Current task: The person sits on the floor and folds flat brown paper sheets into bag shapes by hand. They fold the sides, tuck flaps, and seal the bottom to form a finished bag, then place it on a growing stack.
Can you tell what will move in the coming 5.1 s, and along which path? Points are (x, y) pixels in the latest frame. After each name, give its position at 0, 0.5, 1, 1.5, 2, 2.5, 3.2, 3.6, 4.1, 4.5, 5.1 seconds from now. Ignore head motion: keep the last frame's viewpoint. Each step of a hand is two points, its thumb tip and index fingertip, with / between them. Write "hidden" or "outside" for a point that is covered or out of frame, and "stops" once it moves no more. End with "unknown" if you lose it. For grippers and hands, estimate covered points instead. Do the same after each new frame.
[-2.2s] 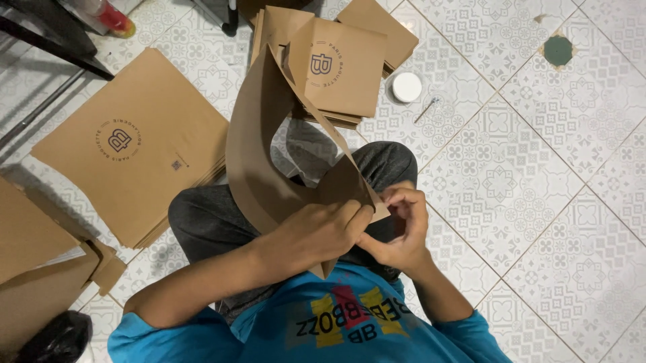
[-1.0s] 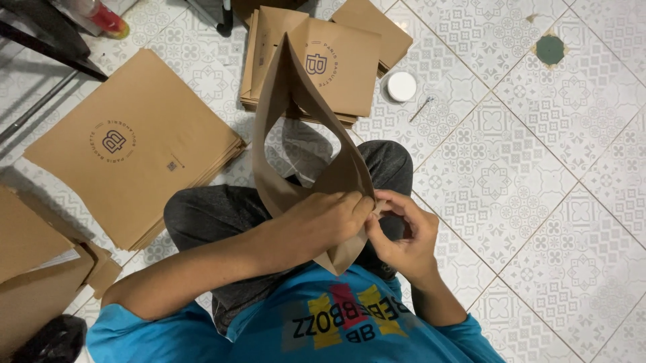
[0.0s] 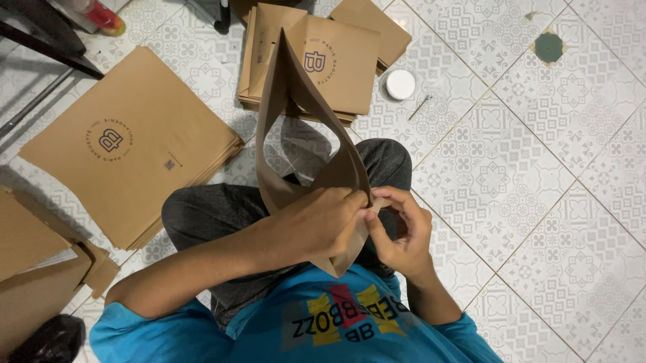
brown paper bag with logo: (310, 164) (309, 164) (309, 166) (308, 165) (302, 166) (301, 169) (297, 168) (297, 168) (295, 169) (298, 169) (292, 171)
left hand: (359, 213)/(354, 219) (360, 212)/(352, 225) (359, 211)/(349, 230) (354, 211)/(349, 227) (361, 207)/(347, 230) (360, 210)/(345, 236) stops
right hand: (368, 211)/(373, 190) (369, 211)/(372, 197) (368, 210)/(375, 211) (366, 209)/(374, 211) (367, 214)/(371, 199) (368, 213)/(372, 216) (366, 213)/(375, 213) (362, 213)/(367, 211) stops

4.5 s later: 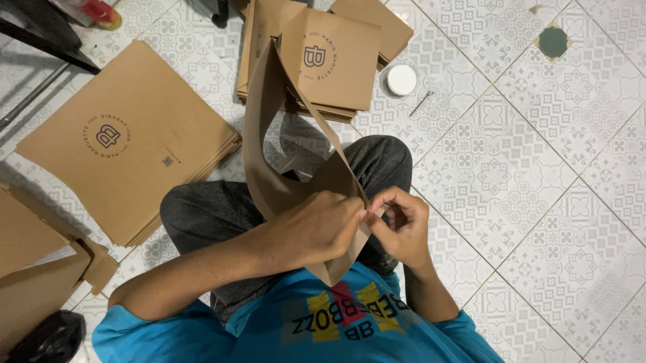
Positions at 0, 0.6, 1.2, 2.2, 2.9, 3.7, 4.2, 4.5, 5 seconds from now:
brown paper bag with logo: (298, 167) (292, 169) (292, 169) (285, 168) (282, 167) (262, 160) (197, 173) (195, 161) outside
left hand: (360, 214)/(346, 236) (357, 215)/(347, 235) (360, 213)/(347, 238) (345, 213)/(339, 232) (357, 216)/(339, 231) (342, 239)/(315, 226) (131, 211)/(135, 230) (49, 204)/(65, 224) (28, 123)/(41, 131)
right hand: (363, 212)/(370, 212) (363, 211)/(371, 209) (363, 214)/(366, 206) (360, 212)/(367, 204) (354, 214)/(361, 203) (325, 204)/(334, 190) (305, 116)/(301, 122) (302, 112)/(307, 99) outside

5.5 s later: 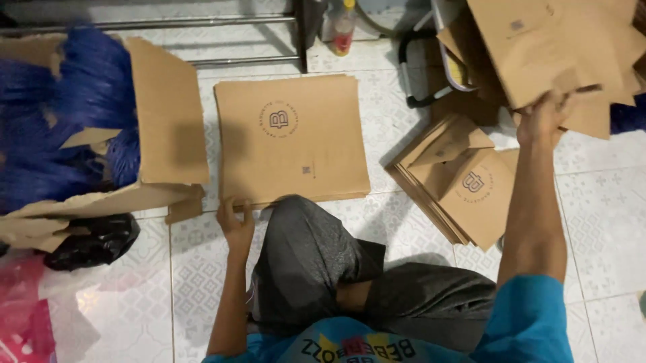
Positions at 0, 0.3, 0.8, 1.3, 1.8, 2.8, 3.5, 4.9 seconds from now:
brown paper bag with logo: (550, 40) (529, 47) stops
brown paper bag with logo: (291, 138) (291, 138) (291, 138) (280, 137) (284, 132) (286, 115) (314, 201) outside
left hand: (246, 202)/(238, 198) (242, 171)/(223, 163) (239, 165)/(228, 161) (237, 167)/(226, 163) (243, 159)/(230, 148) (249, 153)/(238, 156) (268, 195)/(248, 169) outside
right hand: (555, 89)/(560, 89) (401, 136)/(418, 122) (353, 150)/(368, 143) (362, 141)/(362, 148) (373, 134)/(374, 131) (374, 137)/(383, 135) (436, 158)/(453, 134) (441, 310)/(452, 305)

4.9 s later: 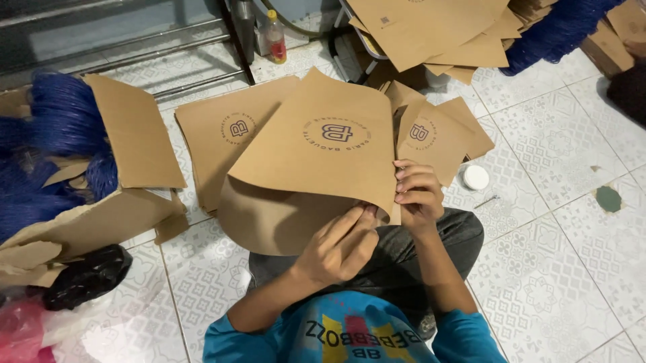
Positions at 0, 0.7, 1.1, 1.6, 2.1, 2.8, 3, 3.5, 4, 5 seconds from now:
brown paper bag with logo: (318, 156) (335, 161) (348, 181) (327, 164) (301, 115) (297, 163) (300, 166) (300, 166) (319, 163) (332, 160)
left hand: (380, 227)/(379, 230) (366, 255)/(357, 258) (365, 271)/(361, 271) (250, 193)/(232, 173) (222, 175)/(202, 172) (231, 216)/(240, 209) (239, 216)/(245, 207) (236, 215)/(239, 216) (219, 209)/(203, 192) (315, 186)/(305, 170)
right hand: (386, 203)/(395, 197) (415, 160)/(411, 139) (420, 147)/(420, 129) (411, 142)/(416, 131) (387, 145)/(403, 137) (368, 180)/(388, 155) (371, 183)/(381, 167) (379, 183)/(384, 175) (382, 192)/(397, 161) (398, 212)/(405, 190)

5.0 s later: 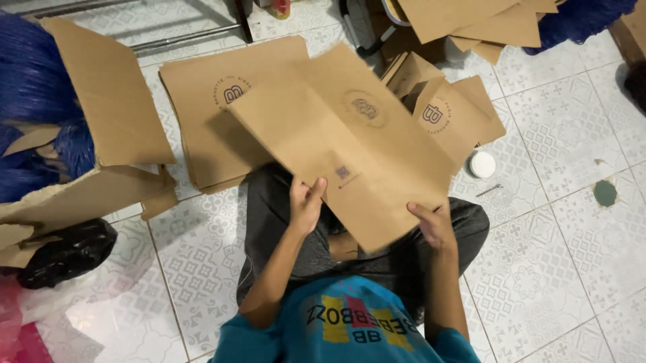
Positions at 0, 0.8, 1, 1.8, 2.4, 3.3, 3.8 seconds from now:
brown paper bag with logo: (343, 146) (401, 165) (398, 177) (405, 185) (402, 186) (375, 170) (379, 179)
left hand: (324, 176)/(314, 157) (337, 229)/(338, 214) (329, 192)/(332, 190) (310, 168)/(304, 167) (296, 170)/(273, 189) (277, 156)/(260, 140) (296, 146)/(286, 161)
right hand: (408, 206)/(417, 183) (417, 216)/(418, 196) (486, 177)/(467, 172) (498, 197)/(507, 199) (511, 196)/(515, 215) (463, 188)/(480, 207) (424, 214)/(428, 216)

